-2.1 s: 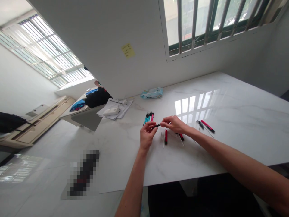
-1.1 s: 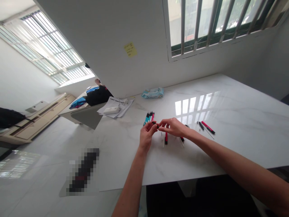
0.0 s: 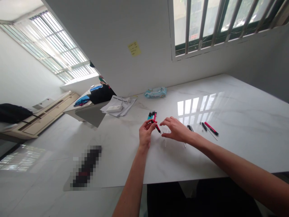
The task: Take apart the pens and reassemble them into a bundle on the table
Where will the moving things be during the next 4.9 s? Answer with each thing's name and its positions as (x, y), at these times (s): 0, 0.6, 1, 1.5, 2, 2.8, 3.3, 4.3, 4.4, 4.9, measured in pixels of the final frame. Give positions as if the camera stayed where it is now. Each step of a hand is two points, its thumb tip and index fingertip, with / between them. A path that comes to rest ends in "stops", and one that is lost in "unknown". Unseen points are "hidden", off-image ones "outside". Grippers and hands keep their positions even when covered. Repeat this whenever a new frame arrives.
black pen grip section: (150, 122) (154, 123) (157, 125) (158, 124) (154, 123) (159, 124) (159, 125) (157, 124) (158, 124) (159, 126)
thin pen refill: (165, 143) (165, 143) (165, 143) (165, 143) (165, 142) (169, 113) (165, 119) (163, 119) (163, 119) (166, 120)
small pen spring: hidden (164, 134) (164, 134) (164, 134) (164, 134) (164, 134) (164, 134) (170, 114) (170, 113) (169, 116)
left hand: (156, 123)/(154, 121) (160, 125)/(158, 121) (163, 126)/(161, 122) (164, 127)/(161, 122) (159, 124)/(156, 121) (163, 126)/(160, 122) (163, 126)/(160, 121) (161, 126)/(159, 122) (162, 126)/(160, 123) (163, 127)/(162, 123)
right hand: (163, 136)/(159, 127) (166, 126)/(163, 126) (167, 121)/(164, 120) (163, 124)/(163, 124) (167, 136)/(166, 139) (167, 114)/(165, 115) (163, 123)/(161, 124) (170, 114)/(169, 114) (170, 113)/(170, 111) (169, 116)/(169, 111)

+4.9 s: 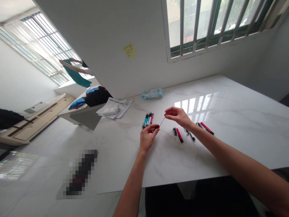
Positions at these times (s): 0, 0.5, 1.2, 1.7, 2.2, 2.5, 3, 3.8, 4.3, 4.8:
black pen grip section: (156, 127) (156, 127) (156, 127) (157, 127) (156, 127) (157, 127) (159, 126) (166, 114) (165, 119) (163, 123)
right hand: (165, 117)/(165, 112) (164, 118)/(165, 114) (165, 117)/(164, 113) (166, 116)/(166, 111) (165, 116)/(165, 112) (165, 117)/(165, 114) (160, 128)/(159, 124) (166, 116)/(164, 113) (165, 120)/(164, 119) (166, 124)/(160, 123)

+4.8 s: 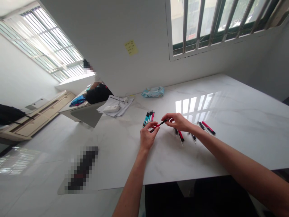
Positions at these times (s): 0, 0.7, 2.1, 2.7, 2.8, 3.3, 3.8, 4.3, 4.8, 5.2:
red pen barrel: (155, 128) (155, 128) (155, 129) (156, 129) (156, 129) (156, 129) (155, 130) (153, 130) (159, 116) (154, 115)
black pen grip section: (163, 122) (163, 124) (162, 124) (162, 123) (162, 124) (162, 124) (160, 126) (162, 130) (162, 122) (151, 123)
left hand: (159, 126)/(158, 123) (160, 127)/(160, 126) (160, 127)/(160, 126) (160, 126)/(161, 125) (161, 126)/(161, 126) (161, 127)/(161, 126) (153, 124)/(152, 120) (141, 122)/(144, 120) (144, 123)/(144, 122) (146, 124)/(146, 122)
right hand: (167, 122)/(161, 121) (164, 122)/(164, 124) (164, 124)/(166, 125) (164, 122)/(164, 122) (164, 122)/(165, 123) (164, 123)/(165, 124) (161, 126)/(162, 127) (164, 129)/(162, 131) (160, 120)/(161, 118) (157, 120)/(157, 120)

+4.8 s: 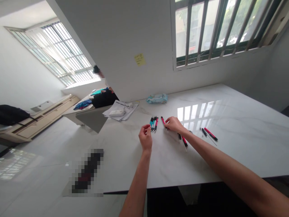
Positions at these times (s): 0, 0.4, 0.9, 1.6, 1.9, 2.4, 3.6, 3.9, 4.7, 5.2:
black pen grip section: (166, 127) (156, 127) stops
black pen grip section: (180, 137) (180, 137) (180, 137) (178, 123) (175, 122) (170, 121) (173, 121) stops
silver pen tip: hidden hidden hidden (177, 131) (177, 131) (178, 122) stops
left hand: (150, 127)/(150, 126) (152, 128)/(152, 126) (166, 120)/(168, 118) (176, 124)/(176, 122) (175, 124)/(174, 123) (172, 122)/(171, 121) (174, 123)/(173, 122) stops
right hand: (165, 125)/(165, 123) (162, 125)/(161, 125) (180, 137)/(176, 130) (179, 124)/(180, 121) (177, 126)/(176, 122) (178, 123)/(177, 122) (177, 121)/(177, 119) (177, 122)/(177, 119) (177, 122)/(177, 123) (178, 121)/(179, 125)

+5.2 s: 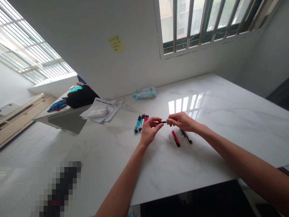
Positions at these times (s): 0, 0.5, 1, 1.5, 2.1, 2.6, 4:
red pen barrel: (176, 139) (176, 139) (176, 139) (175, 138) (176, 153) (188, 170) (160, 125)
black pen grip section: (163, 122) (162, 122) (159, 121) (154, 118) (155, 119) (162, 123) (156, 120)
thin pen refill: (177, 145) (177, 145) (177, 145) (177, 145) (170, 147) (170, 149) (170, 149)
left hand: (164, 124)/(162, 121) (165, 124)/(162, 120) (158, 118)/(157, 117) (159, 120)/(157, 118) (160, 121)/(158, 119) (168, 127)/(164, 123) (160, 123)/(159, 118)
right hand: (168, 122)/(169, 126) (167, 122)/(170, 127) (167, 134)/(166, 130) (180, 147)/(171, 134) (178, 163)/(174, 144) (182, 162)/(176, 147) (170, 142)/(171, 141)

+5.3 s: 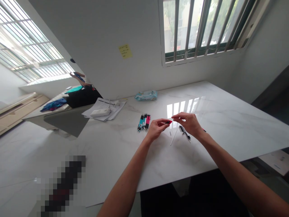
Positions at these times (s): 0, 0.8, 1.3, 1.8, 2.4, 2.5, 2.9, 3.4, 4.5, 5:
red pen barrel: (169, 122) (168, 126) (163, 121) (161, 121) (166, 122) (165, 123) (148, 115) (153, 117) (160, 120) (162, 120)
black pen grip section: (167, 122) (166, 122) (161, 117) (159, 117) (163, 119) (163, 120) (147, 127) (150, 117) (159, 119) (160, 120)
thin pen refill: (174, 137) (174, 137) (170, 140) (175, 120) (172, 110) (171, 111) (164, 111) (157, 111) (168, 115) (168, 116)
small pen spring: (170, 134) (170, 134) (170, 134) (170, 134) (160, 142) (158, 144) (151, 150) (156, 126) (171, 113) (169, 116)
left hand: (171, 125)/(171, 122) (171, 124)/(171, 122) (165, 119)/(164, 116) (164, 119)/(162, 116) (168, 122)/(166, 119) (168, 122)/(167, 119) (149, 113)/(146, 111) (155, 117)/(155, 115) (163, 121)/(164, 119) (165, 121)/(165, 119)
right hand: (174, 119)/(172, 118) (174, 121)/(168, 119) (172, 137)/(171, 140) (175, 120)/(171, 119) (169, 111)/(168, 113) (168, 113)/(167, 115) (152, 146)/(153, 143) (159, 127)/(156, 128) (172, 112)/(172, 110) (169, 116)/(169, 112)

